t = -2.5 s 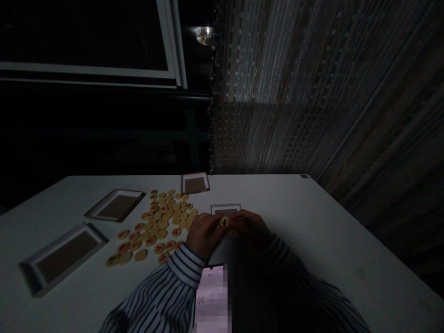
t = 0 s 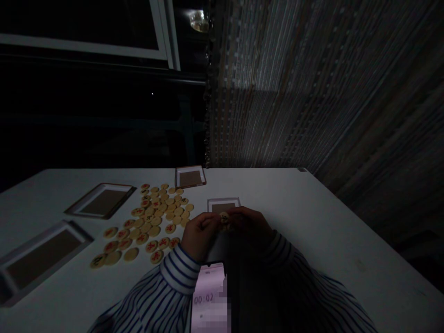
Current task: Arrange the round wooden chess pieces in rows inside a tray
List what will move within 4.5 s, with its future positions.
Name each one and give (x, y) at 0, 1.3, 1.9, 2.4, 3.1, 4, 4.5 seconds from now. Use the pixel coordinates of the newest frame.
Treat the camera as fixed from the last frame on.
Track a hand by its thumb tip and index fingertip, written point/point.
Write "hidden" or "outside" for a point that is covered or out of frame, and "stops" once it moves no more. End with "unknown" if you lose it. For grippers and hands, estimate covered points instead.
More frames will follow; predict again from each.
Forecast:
round wooden chess piece with dark character: (224, 217) (224, 220) (224, 220) (224, 221) (224, 221) (237, 212) (239, 206)
left hand: (222, 218)/(221, 218) (222, 220)/(223, 221) (222, 221)/(224, 222) (221, 220)/(221, 221) (221, 220)/(221, 221) (209, 220)/(209, 215) (208, 221)/(209, 214)
right hand: (230, 221)/(227, 215) (229, 224)/(224, 218) (229, 223)/(224, 218) (230, 222)/(225, 216) (226, 228)/(222, 220) (239, 219)/(236, 208) (241, 210)/(237, 200)

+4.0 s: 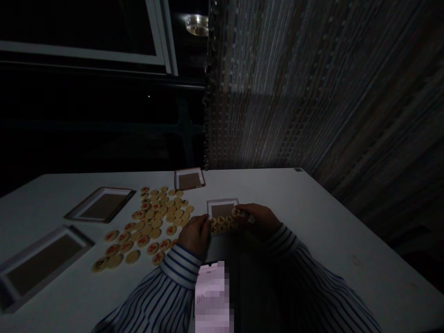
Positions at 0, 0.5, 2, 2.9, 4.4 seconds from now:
right hand: (238, 219)/(235, 208) (240, 210)/(236, 201) (238, 218)/(234, 213) stops

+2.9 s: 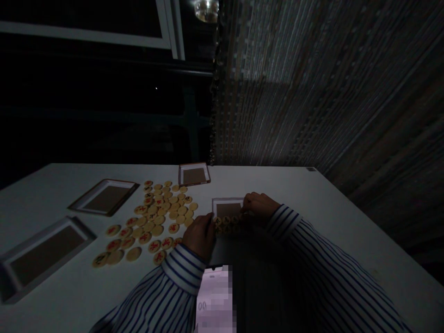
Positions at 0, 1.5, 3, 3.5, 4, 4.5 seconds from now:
left hand: (212, 222)/(214, 214) (212, 223)/(213, 214) (214, 223)/(215, 214) (221, 237)/(218, 211) (219, 235)/(218, 212) (221, 232)/(216, 209)
right hand: (245, 218)/(241, 213) (247, 220)/(242, 216) (250, 209)/(245, 200) (248, 236)/(242, 211) unknown

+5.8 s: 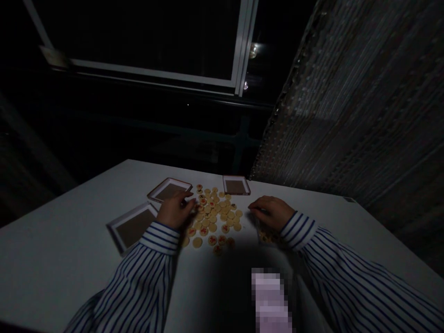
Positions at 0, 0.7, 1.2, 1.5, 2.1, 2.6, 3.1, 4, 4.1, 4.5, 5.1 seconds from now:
round wooden chess piece with dark character: hidden hidden (206, 202) (206, 202) (199, 197) (197, 200) (195, 200) (197, 201) (197, 202) (202, 203) (218, 209)
left hand: (195, 200)/(193, 195) (191, 204)/(191, 198) (190, 204)/(190, 195) (191, 204)/(190, 196) (195, 205)/(196, 192) (199, 205)/(198, 196) (197, 205)/(198, 196) (199, 206)/(199, 196) (199, 207)/(199, 196) (204, 208)/(204, 197) (220, 215)/(221, 203)
right hand: (254, 211)/(248, 209) (211, 210)/(209, 207) (206, 214)/(204, 207) (206, 214)/(204, 207) (201, 198)/(199, 198) (198, 198)/(196, 202) (199, 198)/(197, 202) (208, 197)/(207, 203) (210, 197)/(208, 203) (220, 198)/(218, 203) (248, 198)/(243, 202)

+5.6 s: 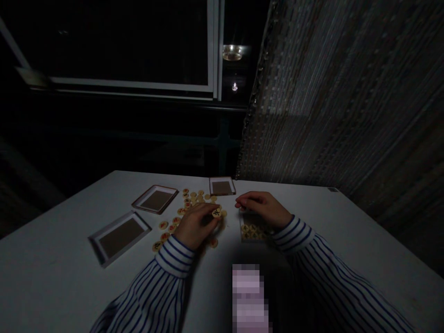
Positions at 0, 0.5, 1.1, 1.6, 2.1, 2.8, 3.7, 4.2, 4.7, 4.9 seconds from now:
round wooden chess piece with dark character: (217, 213) (232, 214) (247, 213) (250, 220) (254, 224) (256, 225) stops
left hand: (218, 218)/(220, 207) (235, 219)/(236, 208) (248, 218)/(250, 207) (251, 224)/(251, 215) (254, 229)/(255, 220) (257, 230)/(257, 223) (255, 224)/(256, 223) (257, 225)/(258, 226) stops
right hand: (241, 201)/(236, 203) (254, 205)/(249, 206) (263, 209)/(258, 209) (267, 217)/(267, 217) (264, 223)/(263, 224) (262, 227)/(260, 225) stops

